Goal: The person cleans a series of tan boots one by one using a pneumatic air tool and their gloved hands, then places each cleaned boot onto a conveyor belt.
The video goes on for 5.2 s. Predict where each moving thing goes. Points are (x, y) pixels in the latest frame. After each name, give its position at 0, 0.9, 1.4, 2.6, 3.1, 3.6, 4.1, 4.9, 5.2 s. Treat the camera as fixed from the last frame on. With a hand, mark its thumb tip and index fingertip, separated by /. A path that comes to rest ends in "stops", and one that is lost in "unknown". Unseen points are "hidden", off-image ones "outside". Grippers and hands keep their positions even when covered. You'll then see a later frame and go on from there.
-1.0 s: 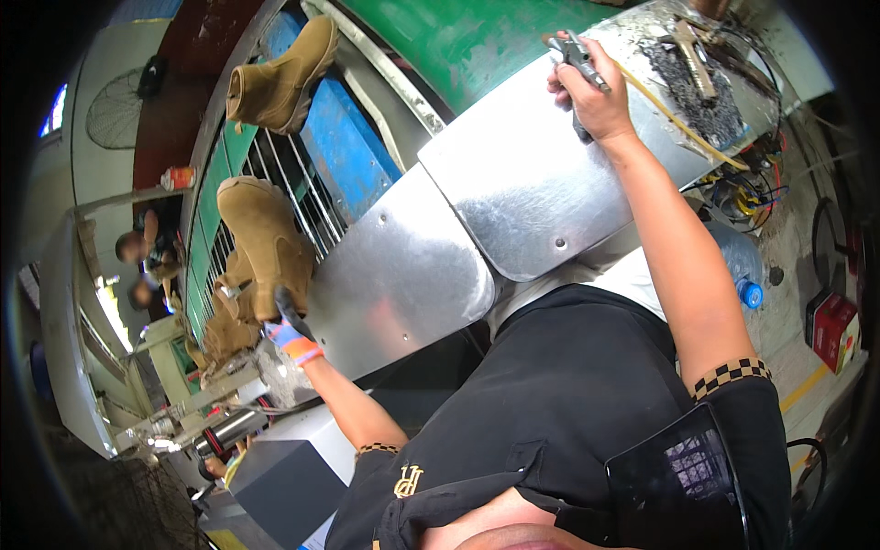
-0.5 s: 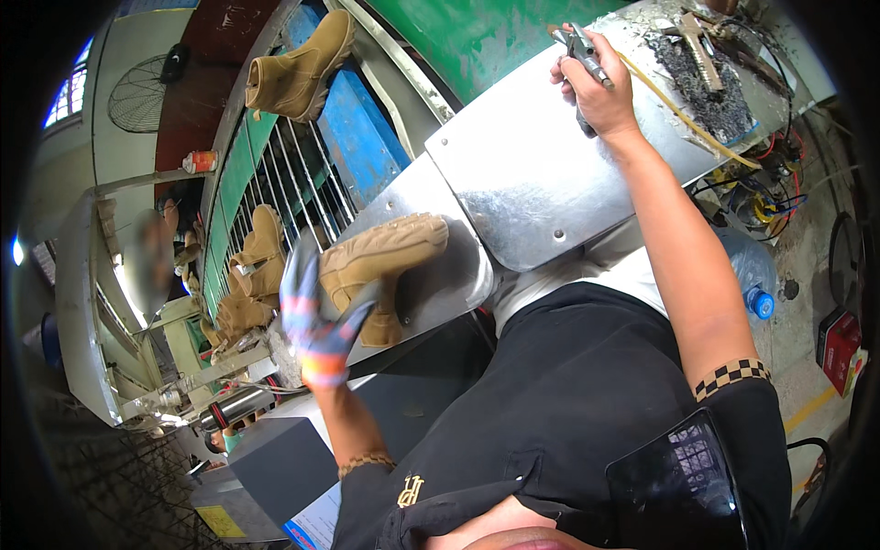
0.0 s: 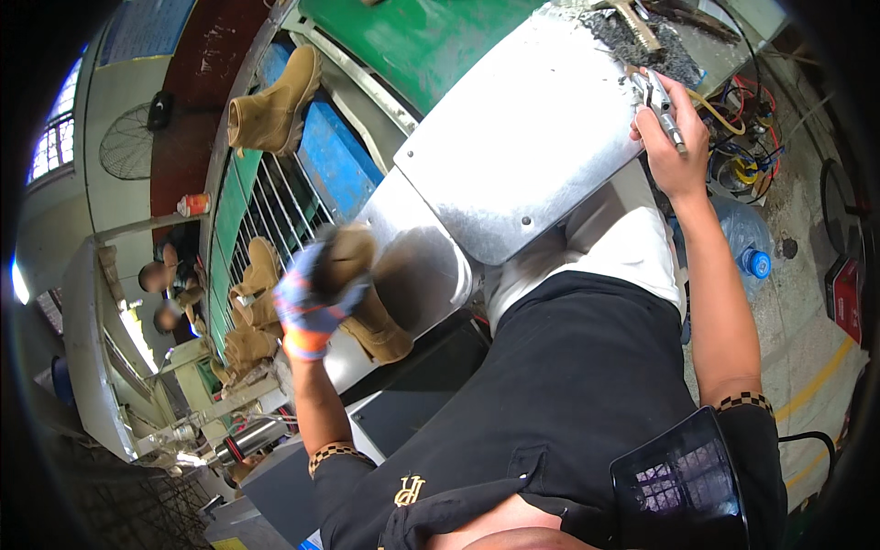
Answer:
tan suede boot: (360, 296) (345, 216) (349, 205) (356, 234) (364, 254) (383, 232) (403, 199) (402, 142) (396, 144)
metal pneumatic air tool with yellow hose: (659, 107) (317, 156) (421, 172) (459, 204) (446, 220) (466, 225) (561, 194) (541, 159) (539, 163)
left hand: (365, 278)/(326, 238) (257, 177)/(233, 142) (244, 168)/(242, 121) (289, 257)/(307, 237) (363, 326)/(387, 314) (406, 300)/(455, 281) (432, 235)/(506, 221) (446, 121)/(538, 97) (463, 109)/(533, 103)
right hand: (644, 108)/(644, 75) (292, 183)/(263, 147) (410, 194)/(381, 150) (451, 217)/(432, 188) (434, 232)/(428, 202) (451, 239)/(443, 212) (543, 218)/(517, 195) (534, 162)/(526, 119) (531, 169)/(523, 124)

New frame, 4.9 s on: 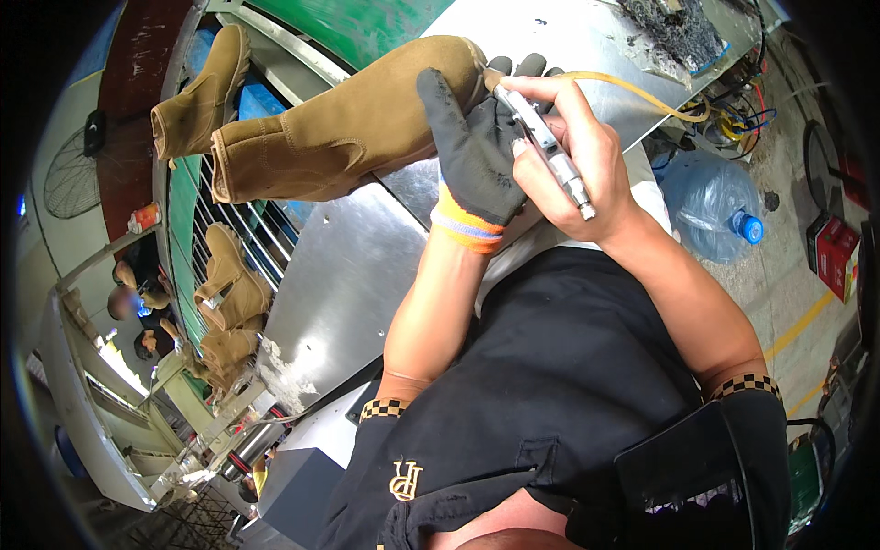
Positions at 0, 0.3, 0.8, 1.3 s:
tan suede boot: (351, 131) (342, 133) (330, 124) (348, 157)
metal pneumatic air tool with yellow hose: (539, 140) (535, 144) (518, 34) (483, 69)
left hand: (406, 93)/(527, 56) (429, 77)/(515, 61) (214, 175)/(193, 151) (253, 200)/(259, 181)
right hand: (530, 144)/(517, 87) (525, 151)/(512, 93) (490, 46)/(470, 28) (460, 79)/(443, 52)

